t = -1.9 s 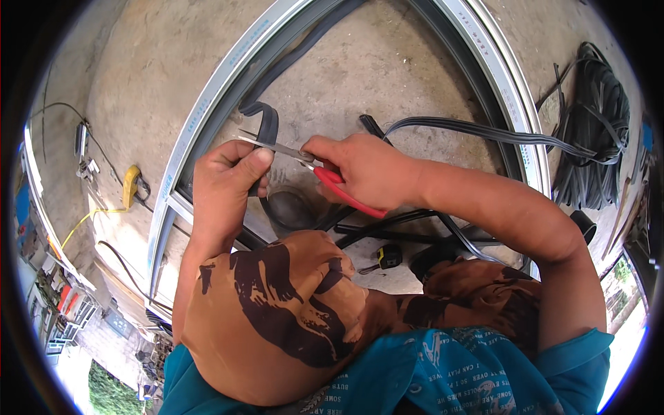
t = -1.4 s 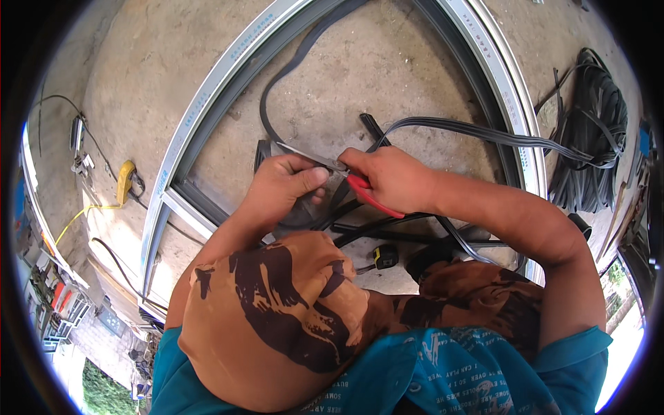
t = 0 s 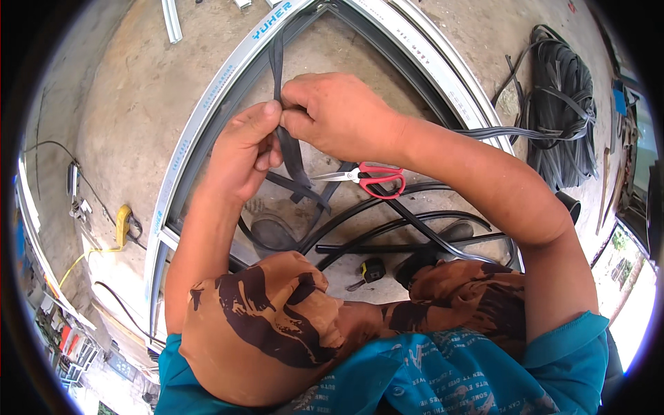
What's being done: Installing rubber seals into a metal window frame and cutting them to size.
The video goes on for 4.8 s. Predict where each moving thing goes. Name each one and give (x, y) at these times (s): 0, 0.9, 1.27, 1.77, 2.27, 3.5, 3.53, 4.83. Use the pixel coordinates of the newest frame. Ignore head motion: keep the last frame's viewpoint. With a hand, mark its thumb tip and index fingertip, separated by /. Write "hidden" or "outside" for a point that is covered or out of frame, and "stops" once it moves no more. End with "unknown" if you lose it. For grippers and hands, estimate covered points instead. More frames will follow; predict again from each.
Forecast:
cut length of black rubber seal: (280, 112) (384, 94) (375, 90) (258, 85) (244, 97) (236, 102) (237, 102) (219, 129)
thin black rubber offcut: hidden (145, 134) (83, 152) (157, 101) (160, 86) stops
left hand: (272, 99)/(287, 120) (33, 182)/(42, 190) (63, 162)/(70, 162) (184, 140)/(200, 99) (192, 175)/(200, 184) (176, 209)/(177, 209) (175, 209)/(176, 209) (173, 223)/(172, 224)
right hand: (290, 115)/(299, 112) (405, 97)/(396, 91) (397, 103)/(392, 99) (252, 121)/(249, 126) (307, 25)/(298, 36) (316, 23)/(318, 30) (316, 22)/(317, 29) (280, 51)/(277, 51)

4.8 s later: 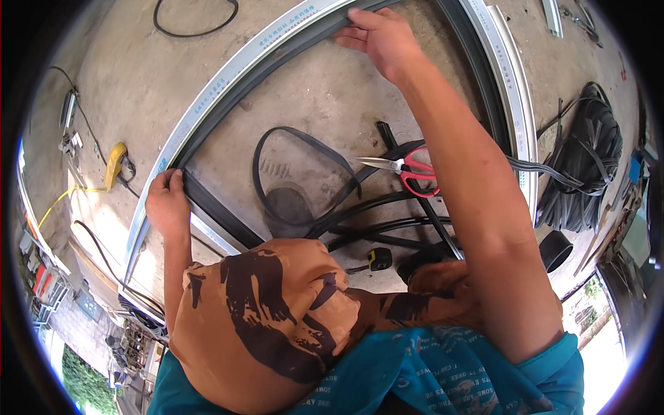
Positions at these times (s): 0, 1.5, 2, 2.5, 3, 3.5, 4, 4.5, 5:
cut length of black rubber seal: (259, 75) (259, 86) (268, 75) (267, 82) (272, 86) (283, 84) (284, 85) (283, 81) (264, 88)
left hand: (175, 173)/(172, 173) (182, 175)/(178, 174) (181, 174)/(177, 174) (182, 175)/(178, 176) (180, 175)/(176, 176) (177, 175)/(165, 144) (184, 169)/(177, 144) (185, 164)/(176, 148) (180, 171)/(173, 150)
right hand: (357, 10)/(352, 9) (272, 65)/(265, 68) (252, 85)/(250, 86) (220, 118)/(218, 118) (208, 131)/(207, 130) (197, 148)/(196, 142) (195, 149)/(194, 148) (192, 154)/(192, 153) (188, 160)/(189, 159)

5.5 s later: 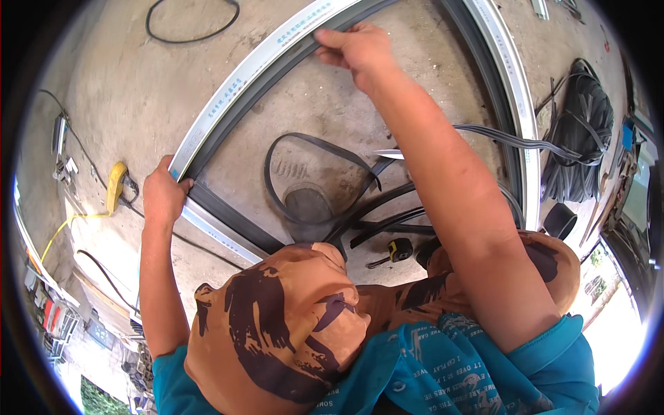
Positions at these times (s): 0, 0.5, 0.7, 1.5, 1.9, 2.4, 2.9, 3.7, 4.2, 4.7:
red-handled scissors: (394, 155) (394, 155) (394, 155) (394, 155) (394, 155) (384, 157) (447, 198) (391, 202) (402, 202) (417, 190)
cut length of black rubber seal: (265, 81) (282, 55) (277, 56) (253, 69) (273, 21) stops
long black rubber seal strip: (348, 210) (348, 210) (348, 210) (366, 208) (401, 202) (453, 185) (515, 141) (500, 126) (546, 158) (598, 207)
left hand: (188, 182)/(176, 160) (189, 169)/(171, 142) (286, 162)/(297, 134) (333, 143)/(329, 137) (346, 106)/(342, 93) (390, 86)/(390, 75) (456, 117)/(459, 105) (449, 121)/(459, 101) (530, 117)/(524, 106) (576, 174)/(577, 169)
right hand: (318, 35)/(326, 37) outside outside (354, 4)/(343, 13) (407, 105)/(407, 107) (423, 166)/(417, 152) (477, 226)/(460, 202) (429, 218)/(424, 201) (438, 218)/(434, 204) (449, 216)/(448, 199)

